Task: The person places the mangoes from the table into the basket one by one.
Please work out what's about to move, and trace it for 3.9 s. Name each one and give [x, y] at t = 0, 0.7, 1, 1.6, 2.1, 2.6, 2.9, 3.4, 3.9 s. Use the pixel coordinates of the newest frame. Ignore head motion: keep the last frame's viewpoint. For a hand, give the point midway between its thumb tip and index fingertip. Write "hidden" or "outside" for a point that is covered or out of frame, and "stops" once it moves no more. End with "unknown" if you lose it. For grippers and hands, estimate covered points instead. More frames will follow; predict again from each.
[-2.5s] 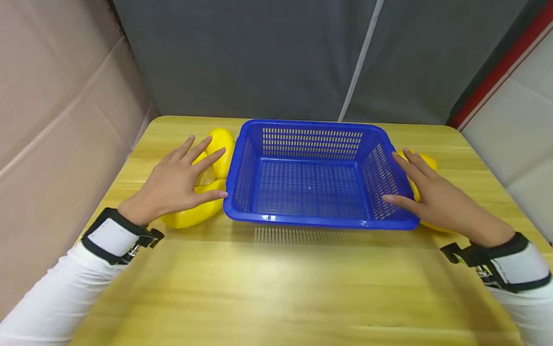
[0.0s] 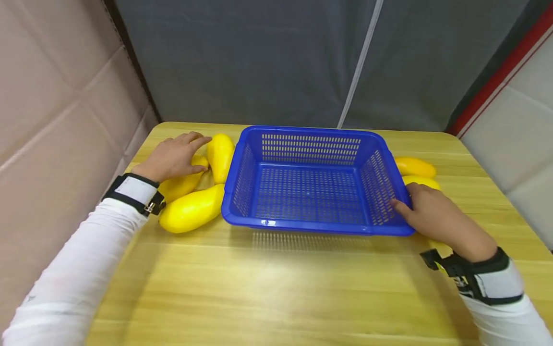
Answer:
yellow mango: [220, 157] [220, 157] [220, 157] [222, 158] [224, 155] [221, 152] [219, 145] [211, 126] [222, 106]
left hand: [205, 155] [212, 150] [216, 154] [233, 154] [240, 153] [229, 149] [224, 139] [208, 124] [217, 105]

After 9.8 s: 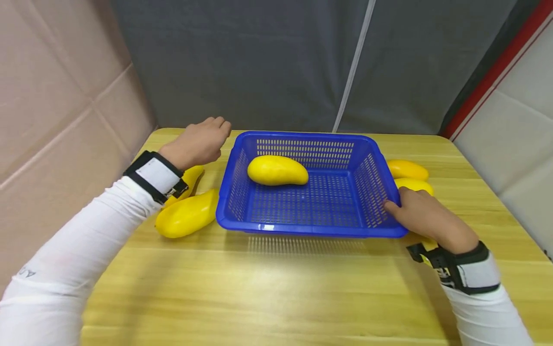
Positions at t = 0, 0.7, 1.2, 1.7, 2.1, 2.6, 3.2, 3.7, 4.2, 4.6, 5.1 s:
yellow mango: [187, 215] [187, 215] [187, 215] [192, 216] [200, 217] [206, 217] [209, 220] [204, 228] [193, 225] [184, 209] [196, 179]
left hand: [220, 141] [199, 175] [195, 184] [196, 195] [203, 206] [209, 209] [208, 212] [202, 221] [188, 218] [178, 201] [190, 174]

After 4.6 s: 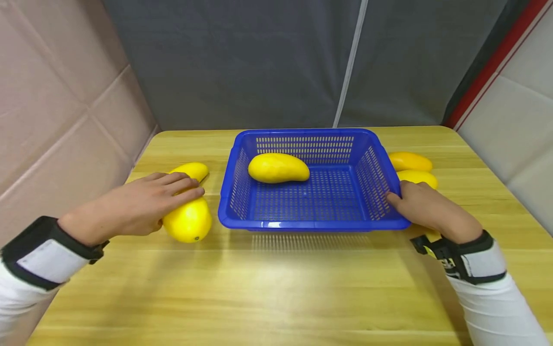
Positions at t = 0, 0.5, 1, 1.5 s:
yellow mango: [185, 210] [196, 180] [230, 155] [246, 130]
left hand: [180, 203] [189, 175] [227, 151] [246, 127]

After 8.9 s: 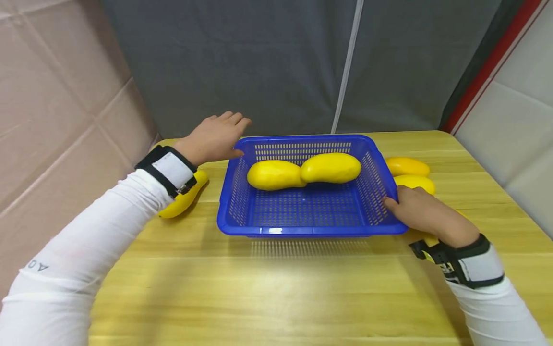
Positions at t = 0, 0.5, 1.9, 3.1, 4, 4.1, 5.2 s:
yellow mango: [183, 195] [183, 195] [181, 192] [179, 171] [202, 141] [206, 139] [262, 157]
left hand: [245, 139] [212, 148] [184, 184] [181, 168] [203, 140] [206, 139] [267, 155]

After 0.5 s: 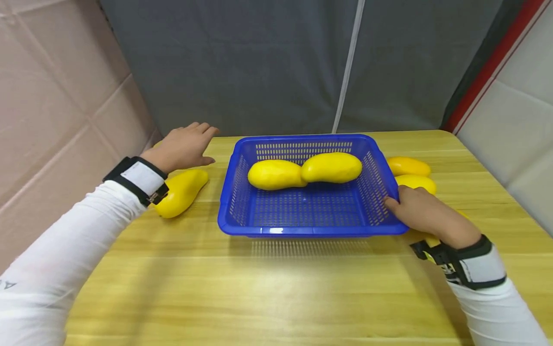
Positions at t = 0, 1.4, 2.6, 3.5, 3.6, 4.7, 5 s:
yellow mango: [181, 192] [181, 192] [179, 171] [202, 140] [206, 138] [262, 156] [272, 164]
left hand: [213, 148] [184, 183] [181, 168] [203, 139] [206, 138] [267, 154] [276, 162]

